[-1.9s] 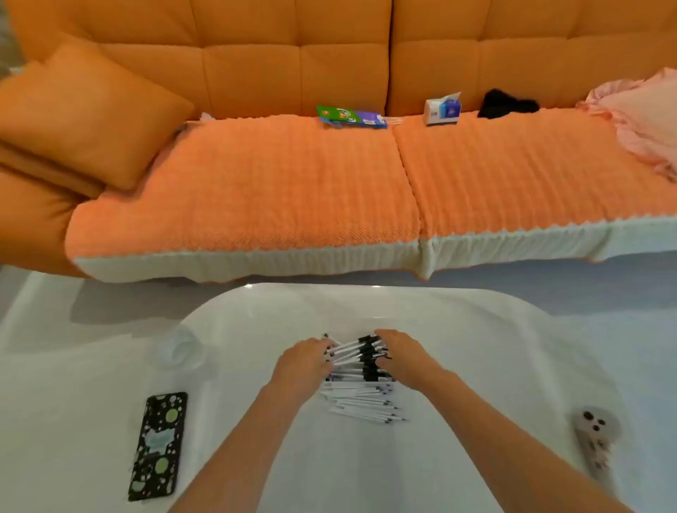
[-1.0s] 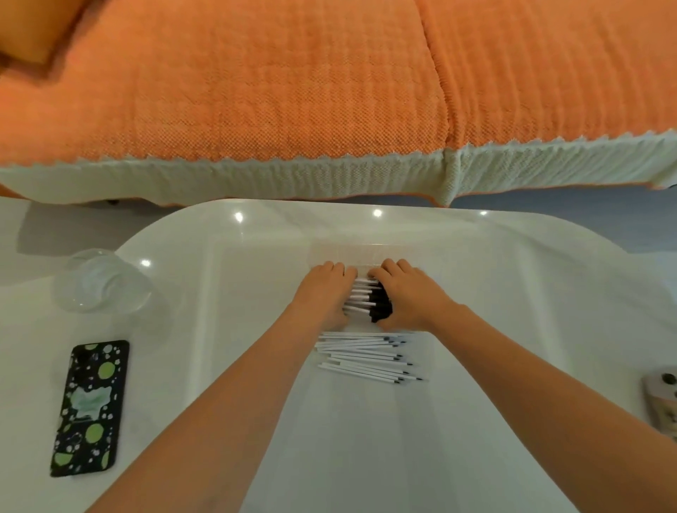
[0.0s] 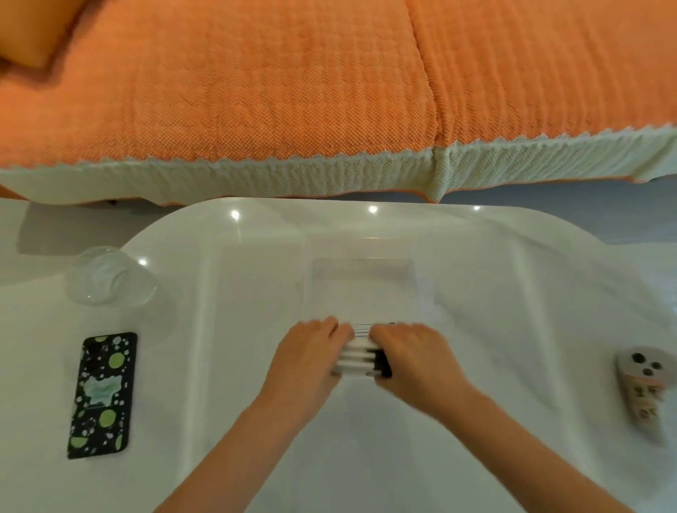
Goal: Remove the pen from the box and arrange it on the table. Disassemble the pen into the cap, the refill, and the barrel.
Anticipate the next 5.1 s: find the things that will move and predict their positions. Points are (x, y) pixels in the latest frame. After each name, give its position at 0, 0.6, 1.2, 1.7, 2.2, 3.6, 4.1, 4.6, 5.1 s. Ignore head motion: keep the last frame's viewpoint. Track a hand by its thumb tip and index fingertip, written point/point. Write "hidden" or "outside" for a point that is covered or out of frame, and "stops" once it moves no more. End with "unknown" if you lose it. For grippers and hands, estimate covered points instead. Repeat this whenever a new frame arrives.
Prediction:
bunch of black-capped pens: (358, 358) (346, 408) (340, 416) (340, 459) (350, 488) (359, 487) stops
clear pen cap with black clip: hidden hidden hidden hidden hidden (380, 434) (431, 405) (405, 443) (405, 443)
left hand: (331, 394)/(346, 356) (346, 421)/(339, 375) (348, 430)/(340, 371) (346, 438)/(344, 383) (338, 450)/(340, 397) (387, 428)/(383, 411) (383, 424)/(370, 407) (384, 419)/(382, 414) (389, 429)/(387, 410)
right hand: (390, 385)/(387, 356) (349, 431)/(360, 372) (345, 427)/(351, 364) (357, 432)/(349, 372) (415, 410)/(398, 401) (389, 410)/(386, 418) (433, 388)/(432, 389) (407, 408)/(395, 400) (387, 414)/(388, 416)

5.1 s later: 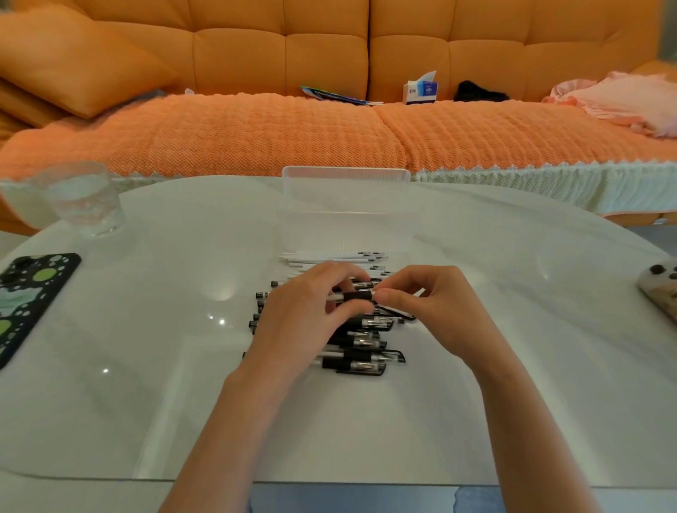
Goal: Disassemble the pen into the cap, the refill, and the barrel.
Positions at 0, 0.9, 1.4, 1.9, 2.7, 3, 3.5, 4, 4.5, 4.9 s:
clear pen barrel with black grip: (334, 296) (325, 287) (334, 285) (351, 285) (336, 286) (332, 285) (326, 286) (287, 253) (283, 254) (282, 255)
small metal pen tip cone: (378, 295) (405, 279) (396, 297) stops
white ink refill: hidden (365, 269) (375, 261) (387, 263) hidden hidden hidden hidden hidden hidden
white ink refill: hidden hidden hidden hidden hidden hidden (365, 273) (372, 240) (363, 242) (364, 244)
left hand: (377, 305)/(371, 280) (353, 284)/(351, 278) (358, 281)/(355, 273) (377, 281)/(375, 272) (356, 285)/(358, 278) (352, 282)/(353, 276) (347, 282)/(350, 274) (303, 247)/(307, 241) stops
right hand: (373, 291)/(375, 294) (404, 276)/(404, 275) (397, 282)/(393, 285) (385, 259)/(372, 263) (450, 270)/(455, 275) (403, 268)/(401, 260) (395, 275)/(396, 278) (418, 255)/(416, 255) (411, 255)/(408, 255) (413, 254)/(410, 254)

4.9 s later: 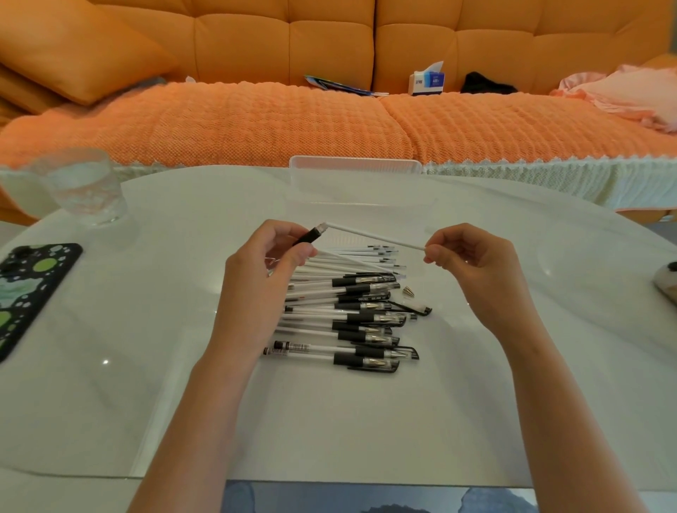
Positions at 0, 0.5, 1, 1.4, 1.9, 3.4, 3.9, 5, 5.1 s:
clear pen barrel with black grip: (293, 248) (279, 264) (318, 282) (324, 291) (313, 284) (318, 287) (323, 289) (324, 287) (327, 284)
small metal pen tip cone: (408, 292) (408, 292) (408, 292) (408, 292) (408, 292) (385, 275) (368, 281) (372, 278) (376, 273)
white ink refill: (377, 237) (377, 261) (373, 266) (365, 278) (356, 266) (369, 276) hidden hidden hidden
left hand: (313, 242)/(316, 235) (310, 268)/(318, 256) (350, 281)/(363, 267) (375, 286)/(375, 276) (358, 271)/(362, 274) (360, 286)/(366, 278) (368, 290)/(371, 277) (363, 294)/(363, 277) (360, 291)/(364, 275)
right hand: (428, 248)/(426, 248) (428, 260)/(426, 261) (395, 261)/(387, 258) (378, 268)/(373, 273) (433, 275)/(431, 275) (380, 277)/(380, 271) (366, 271)/(364, 286) (367, 272)/(369, 279) (374, 267)/(375, 274)

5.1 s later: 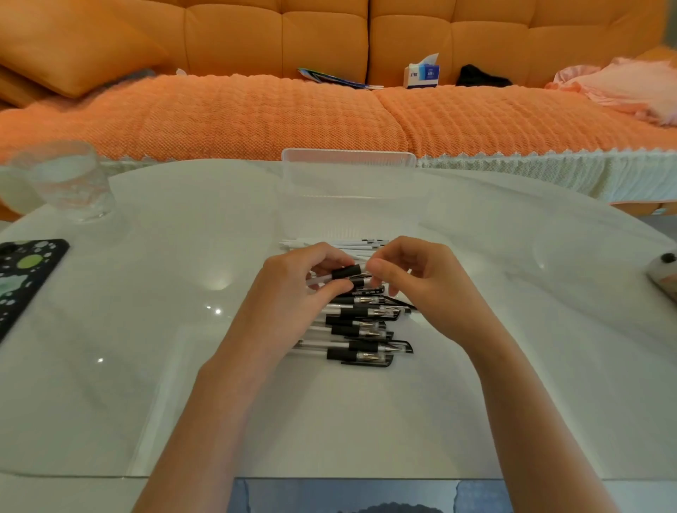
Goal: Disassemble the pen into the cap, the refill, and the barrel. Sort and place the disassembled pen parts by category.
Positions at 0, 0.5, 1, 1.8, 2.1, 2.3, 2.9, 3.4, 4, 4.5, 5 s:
clear pen barrel with black grip: (319, 278) (316, 272) (313, 275) (315, 276) (319, 275) (321, 275) (338, 186) (327, 210) stops
clear pen cap with black clip: (399, 301) (399, 301) (412, 281) (411, 274) (383, 275) (376, 272) (374, 185) (355, 196) stops
small metal pen tip cone: (369, 267) (379, 261) (380, 270) (378, 272) (376, 273) (372, 270) (378, 184) hidden hidden hidden hidden
clear pen cap with black clip: hidden hidden hidden hidden hidden hidden hidden hidden hidden (377, 296) (379, 276)
left hand: (353, 285)/(357, 268) (345, 273)/(346, 266) (342, 276)/(345, 268) (343, 279)/(346, 269) (343, 276)/(347, 266) (340, 274)/(346, 269) (346, 188)/(348, 183) (353, 170)/(359, 178) (368, 317)/(377, 301) (374, 299)/(378, 287) (379, 281)/(373, 277)
right hand: (367, 260)/(368, 267) (397, 260)/(393, 275) (417, 283)/(420, 280) (397, 271)/(398, 265) (380, 276)/(382, 270) (378, 271)/(378, 265) (384, 286)/(382, 283) (382, 302)/(376, 293) (378, 316)/(380, 306) (383, 289)/(377, 294) (378, 284)/(373, 280)

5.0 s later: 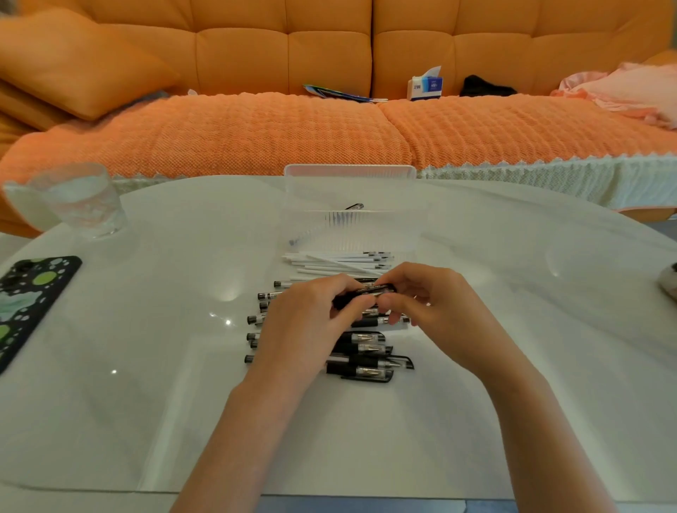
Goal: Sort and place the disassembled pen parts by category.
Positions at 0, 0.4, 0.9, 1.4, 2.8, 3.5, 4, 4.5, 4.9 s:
clear pen cap with black clip: (377, 290) (386, 293) (390, 293) (399, 330) stops
small metal pen tip cone: hidden hidden hidden (370, 293) (388, 295) (389, 293) (391, 289) (410, 288) (419, 289)
white ink refill: hidden hidden hidden hidden hidden hidden hidden (389, 292) (384, 276)
left hand: (377, 294)/(372, 290) (394, 296)/(382, 290) (392, 301)/(377, 289) (361, 304)/(354, 291) (372, 308)/(368, 295) (375, 310)/(372, 289) (370, 303)/(370, 286) (353, 297)/(364, 292) (343, 290)/(353, 285)
right hand: (377, 297)/(372, 294) (389, 301)/(381, 295) (392, 301)/(389, 292) (404, 346)/(408, 326) (382, 298)/(381, 296) (385, 297)/(381, 292) (385, 295)/(384, 288) (407, 289)/(406, 290) (414, 288)/(414, 288)

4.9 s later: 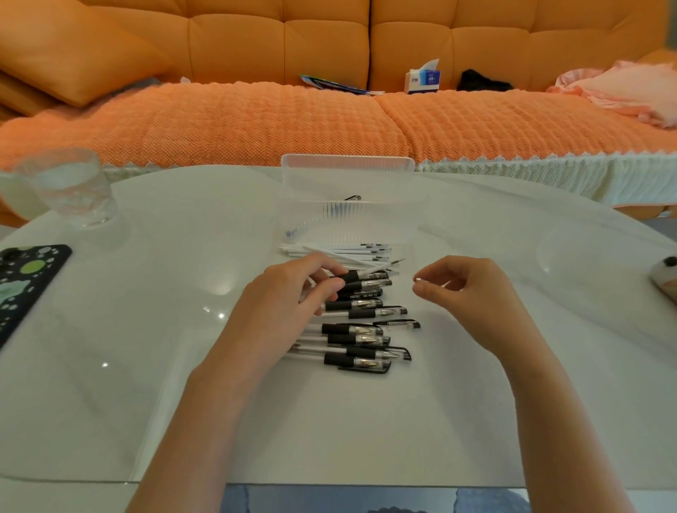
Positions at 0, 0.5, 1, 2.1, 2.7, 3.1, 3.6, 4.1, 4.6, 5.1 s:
clear pen barrel with black grip: (326, 285) (328, 283) (333, 289) (327, 288) (315, 278) (281, 252) (277, 253) (263, 260) (314, 285) (309, 286)
white ink refill: (383, 267) (386, 265) (452, 240) (492, 330) hidden hidden hidden hidden hidden hidden
white ink refill: hidden hidden (347, 258) (345, 259) (353, 246) (357, 238) (357, 248) (355, 258) (360, 277) (351, 274)
left hand: (342, 280)/(352, 276) (345, 280)/(352, 275) (352, 286)/(358, 280) (348, 284)/(353, 279) (331, 269)/(337, 266) (288, 243)/(295, 236) (287, 247)/(292, 240) (286, 261)/(293, 252) (341, 285)/(357, 269) (358, 280)/(360, 276)
right hand: (412, 280)/(412, 280) (389, 283)/(384, 284) (470, 222)/(457, 228) (388, 262)/(386, 257) (402, 257)/(402, 257) (408, 258)/(409, 257) (408, 265)/(409, 263) (414, 268)/(411, 268) (367, 277)/(360, 273) (366, 269)/(359, 270)

